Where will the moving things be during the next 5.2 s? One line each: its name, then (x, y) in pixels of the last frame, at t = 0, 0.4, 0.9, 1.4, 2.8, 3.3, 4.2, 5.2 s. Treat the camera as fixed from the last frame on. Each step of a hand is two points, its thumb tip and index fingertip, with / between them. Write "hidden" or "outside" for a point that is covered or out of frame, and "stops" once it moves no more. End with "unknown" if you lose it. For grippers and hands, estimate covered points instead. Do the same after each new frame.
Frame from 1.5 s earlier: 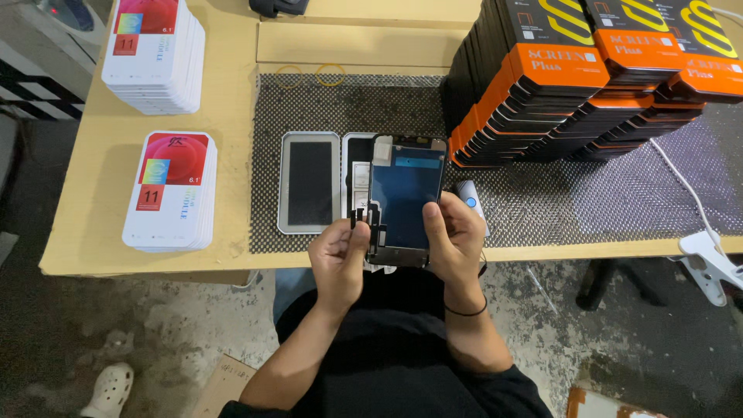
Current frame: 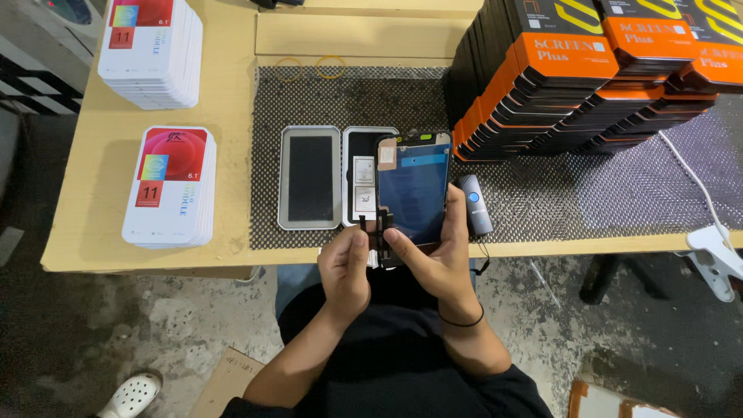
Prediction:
phone screen with blue film: (412, 197) (410, 198) (397, 198) (406, 197) (400, 195) (416, 203) (420, 207) (419, 222)
small white barcode sticker: hidden hidden hidden hidden hidden (488, 160) (501, 159) (503, 187)
left hand: (354, 236)/(377, 236) (349, 239)/(379, 224) (378, 231)/(371, 230) (385, 238)/(374, 215) (384, 226)/(375, 202) (393, 235)/(385, 211) (401, 235)/(396, 219) (396, 241)/(408, 235)
right hand: (393, 229)/(429, 181) (394, 230)/(429, 182) (399, 231)/(418, 185) (405, 228)/(429, 182) (434, 217)/(442, 210) (448, 178)/(465, 155) (450, 177)/(465, 172) (448, 204)/(466, 191)

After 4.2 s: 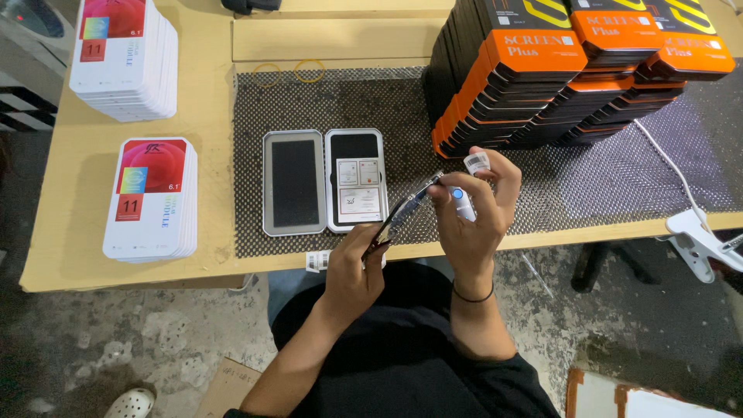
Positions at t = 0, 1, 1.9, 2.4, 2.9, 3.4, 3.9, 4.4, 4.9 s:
phone screen with blue film: (402, 214) (402, 228) (401, 223) (362, 207) (363, 202) (380, 210) (395, 216) (397, 218) (393, 213)
small white barcode sticker: (477, 163) (482, 190) (475, 170) (419, 249) (435, 234) (400, 231) (406, 229) (411, 227) (416, 226)
left hand: (385, 242)/(379, 227) (380, 248)/(393, 241) (387, 250)/(380, 234) (361, 245)/(321, 213) (352, 235)/(354, 226) (360, 242)/(371, 223) (375, 246)/(393, 234) (377, 247)/(401, 237) (366, 244)/(381, 234)
right hand: (429, 183)/(444, 177) (429, 209)/(446, 195) (435, 193)/(439, 194) (384, 248)/(388, 255) (448, 268)/(471, 225) (401, 236)/(399, 203) (407, 221)/(397, 200) (398, 226)/(407, 199) (390, 235)/(408, 215)

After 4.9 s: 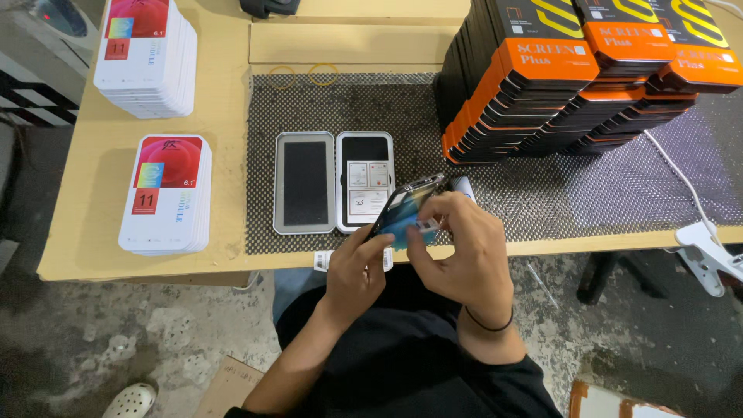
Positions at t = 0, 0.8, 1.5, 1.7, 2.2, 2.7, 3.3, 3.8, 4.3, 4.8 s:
phone screen with blue film: (403, 214) (396, 210) (398, 212) (400, 213) (398, 221) (413, 233) (421, 235) (399, 221) (377, 215) (367, 207)
gray handheld barcode scanner: (464, 190) (464, 190) (464, 190) (464, 190) (464, 190) (464, 190) (464, 190) (464, 190) (464, 190) (476, 207)
small white barcode sticker: (427, 225) (420, 220) (414, 215) (411, 215) (398, 212) (420, 224) (412, 216) (405, 209) (379, 201) (370, 194)
left hand: (375, 243)/(391, 233) (375, 240)/(389, 232) (377, 239)/(392, 232) (377, 241)/(392, 239) (371, 246)/(378, 241) (386, 253)/(399, 251) (394, 256)/(405, 250) (383, 249)/(362, 203) (374, 238)/(357, 207) (369, 228)/(345, 203)
right hand: (400, 234)/(419, 215) (420, 216)/(405, 225) (399, 214)/(409, 191) (396, 214)/(417, 191) (413, 204)/(414, 194) (413, 229)/(435, 206) (413, 222)/(428, 230) (487, 209)/(418, 190) (426, 218)/(421, 186) (462, 216)/(466, 198)

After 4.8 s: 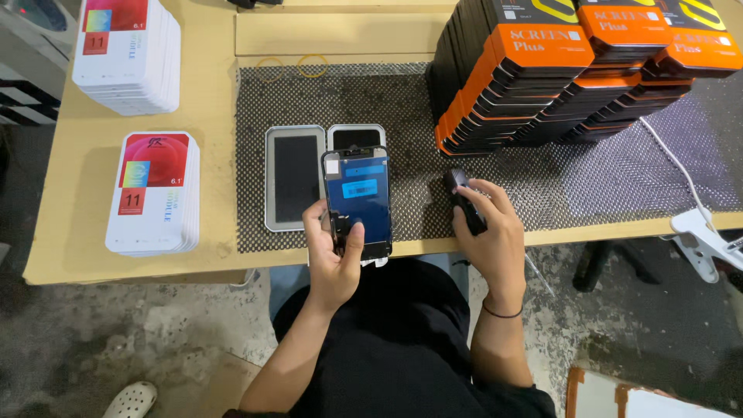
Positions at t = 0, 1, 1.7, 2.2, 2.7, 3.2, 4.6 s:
phone screen with blue film: (358, 203) (360, 195) (354, 195) (354, 198) (355, 186) (359, 174) hidden
white and red hinged tin case: (325, 176) (325, 176) (325, 176) (325, 176) (325, 176) (326, 179) (357, 175)
gray handheld barcode scanner: (467, 201) (445, 271) (445, 235) (454, 187) stops
small white barcode sticker: (360, 189) (362, 183) (357, 184) (357, 183) (355, 167) (359, 155) hidden
left hand: (359, 225)/(335, 199) (355, 220)/(338, 196) (351, 219)/(329, 195) (329, 223)/(332, 192) (329, 212)/(326, 180) (279, 199)/(249, 193) (374, 222)/(370, 203)
right hand: (455, 209)/(459, 191) (447, 288)/(449, 274) (429, 249)/(436, 248) (450, 196)/(455, 191) (385, 209)/(385, 182) (382, 181)/(387, 166) (375, 189)/(374, 170)

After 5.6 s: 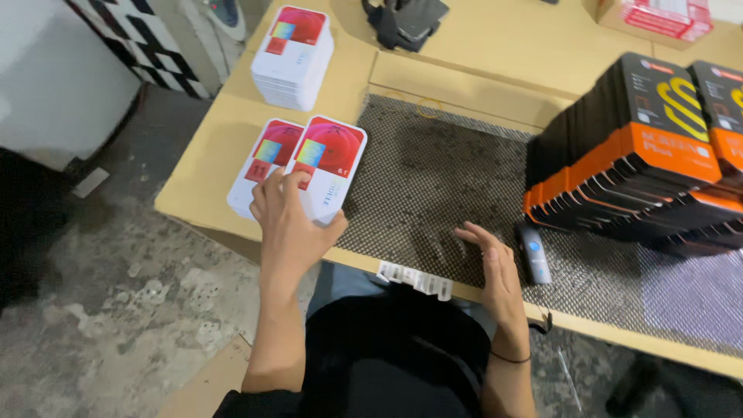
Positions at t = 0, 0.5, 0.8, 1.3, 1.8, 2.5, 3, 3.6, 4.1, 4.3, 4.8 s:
white and red hinged tin case: (324, 168) (273, 161) (276, 158) (277, 165) stops
white and red hinged tin case: (289, 43) (289, 43) (289, 43) (297, 41) (341, 65) (453, 217) (450, 221) (439, 213) (421, 211) stops
left hand: (338, 218)/(308, 180) (285, 206)/(254, 171) (303, 159)/(254, 119) (322, 73)/(268, 35) (343, 81)/(305, 68) (473, 263)/(433, 208) (466, 257)/(434, 212) (430, 232)/(404, 249) (390, 213)/(384, 194) (447, 230)/(433, 218) (438, 223)/(426, 218)
right hand: (493, 250)/(465, 221) (486, 248)/(457, 228) (484, 246)/(458, 228) (487, 245)/(463, 226) (479, 245)/(459, 226) (487, 243)/(471, 222) (481, 234)/(493, 213) (497, 240)/(501, 211) (483, 242)/(488, 217) (479, 243)/(485, 219) (472, 244)/(483, 220)

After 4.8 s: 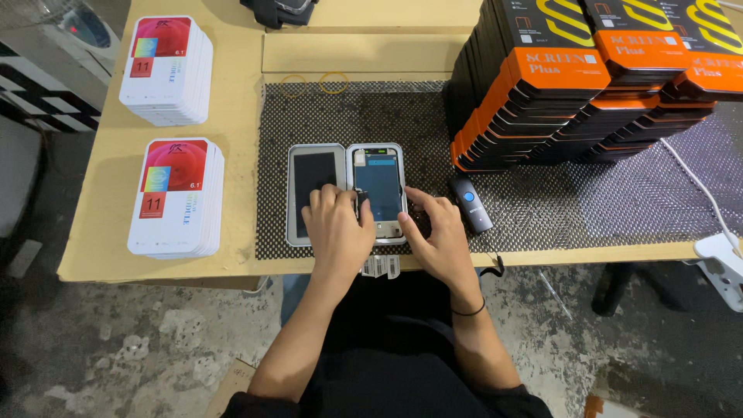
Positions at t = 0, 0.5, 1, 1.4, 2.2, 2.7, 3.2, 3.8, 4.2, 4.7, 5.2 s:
phone screen with blue film: (377, 193) (381, 189) (374, 173) (371, 183) (376, 181) (376, 183) (382, 184) stops
left hand: (364, 204)/(353, 202) (370, 201)/(352, 171) (356, 195)/(337, 163) (375, 213)/(346, 179) (349, 205)/(353, 212) (339, 205)/(347, 221) (345, 209)/(355, 218) (352, 210)/(365, 215) (357, 208)/(364, 213) (371, 216)/(367, 216) (362, 214)/(361, 216)
right hand: (398, 217)/(404, 188) (399, 215)/(406, 186) (386, 209)/(390, 184) (386, 211)/(383, 201) (396, 208)/(391, 196) (395, 210)/(390, 196) (401, 211)/(401, 181) (357, 221)/(402, 184) (371, 208)/(402, 186) (376, 206)/(404, 186) (374, 208)/(403, 194)

